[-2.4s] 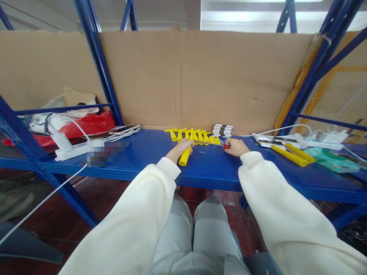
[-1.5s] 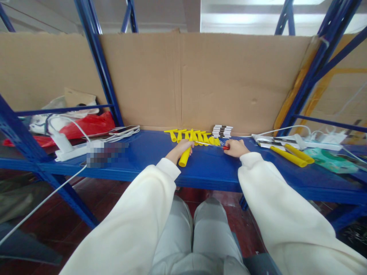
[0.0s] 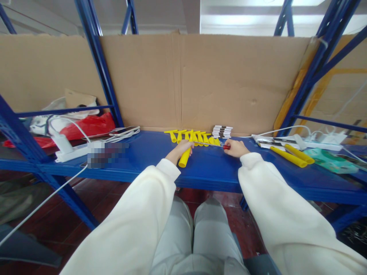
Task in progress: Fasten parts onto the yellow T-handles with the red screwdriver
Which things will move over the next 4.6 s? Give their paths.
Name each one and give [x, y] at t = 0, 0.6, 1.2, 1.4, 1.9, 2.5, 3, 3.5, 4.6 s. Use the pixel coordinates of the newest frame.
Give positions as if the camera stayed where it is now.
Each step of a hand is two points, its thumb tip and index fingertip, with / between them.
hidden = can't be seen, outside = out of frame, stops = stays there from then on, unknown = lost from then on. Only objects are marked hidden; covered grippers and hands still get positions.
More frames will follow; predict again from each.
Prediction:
left hand: [193, 148]/[193, 145] [193, 149]/[193, 145] [193, 148]/[193, 145] [193, 148]/[193, 145] [193, 142]/[192, 141] [190, 142]/[190, 137] stops

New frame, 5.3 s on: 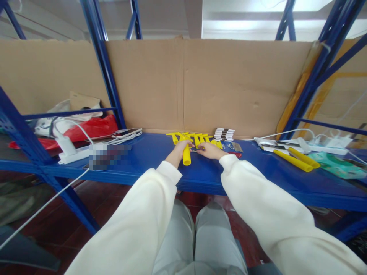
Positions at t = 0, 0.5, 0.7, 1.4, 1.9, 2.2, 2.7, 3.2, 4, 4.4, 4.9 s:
left hand: [192, 144]/[194, 139] [194, 142]/[193, 137] [194, 143]/[193, 138] [194, 143]/[194, 138] [191, 142]/[191, 137] [189, 139]/[186, 136] [187, 139]/[183, 135] [185, 140]/[182, 136] [184, 140]/[180, 136] [183, 139]/[181, 136] [186, 139]/[183, 135]
right hand: [196, 151]/[196, 150] [192, 150]/[191, 150] [190, 150]/[190, 150] [192, 150]/[189, 150] [190, 150]/[190, 150] [188, 150]/[189, 150] [188, 151]/[187, 152] [187, 149]/[185, 150] [188, 148]/[184, 145] [190, 146]/[185, 143] [227, 140]/[223, 136]

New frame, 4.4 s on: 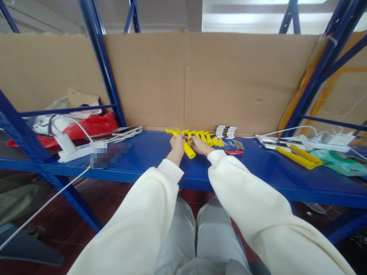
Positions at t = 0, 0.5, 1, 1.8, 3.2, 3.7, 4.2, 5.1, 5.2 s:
yellow plastic T-handle: [187, 147] [187, 147] [187, 148] [221, 146] [185, 151] [184, 154] [184, 153] [186, 156] [186, 157]
red-handled screwdriver: [228, 152] [228, 152] [228, 152] [228, 152] [228, 152] [228, 152] [227, 152] [230, 142] [230, 142]
left hand: [185, 137]/[182, 133] [187, 136]/[184, 132] [190, 136]/[188, 132] [227, 140]/[228, 136] [189, 140]/[185, 133] [191, 141]/[185, 133] [188, 141]/[184, 132] [195, 145]/[192, 136] [194, 145]/[192, 136]
right hand: [191, 143]/[186, 140] [228, 137]/[224, 134] [232, 143]/[229, 140] [238, 141]/[234, 137] unknown

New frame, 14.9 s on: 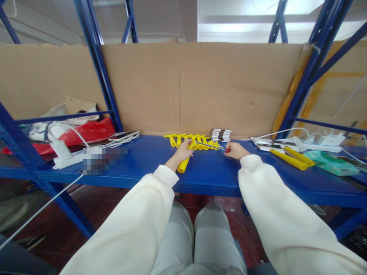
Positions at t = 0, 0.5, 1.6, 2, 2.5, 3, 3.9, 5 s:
yellow plastic T-handle: [186, 160] [186, 160] [187, 160] [196, 160] [197, 161] [197, 161] [187, 157] [187, 158]
red-handled screwdriver: [225, 150] [225, 149] [220, 156] [221, 156] [221, 156] [221, 156] [221, 156] [224, 148]
left hand: [193, 149]/[193, 140] [194, 150]/[193, 140] [195, 149]/[198, 138] [206, 152]/[211, 140] [207, 153]/[212, 141] [208, 152]/[211, 141] [192, 148]/[192, 137] [193, 149]/[192, 138]
right hand: [226, 153]/[226, 152] [226, 153]/[226, 152] [220, 157]/[217, 154] [208, 143]/[211, 144] [209, 142]/[213, 144] [209, 142]/[213, 144] [219, 158]/[221, 157] [223, 151]/[226, 150]

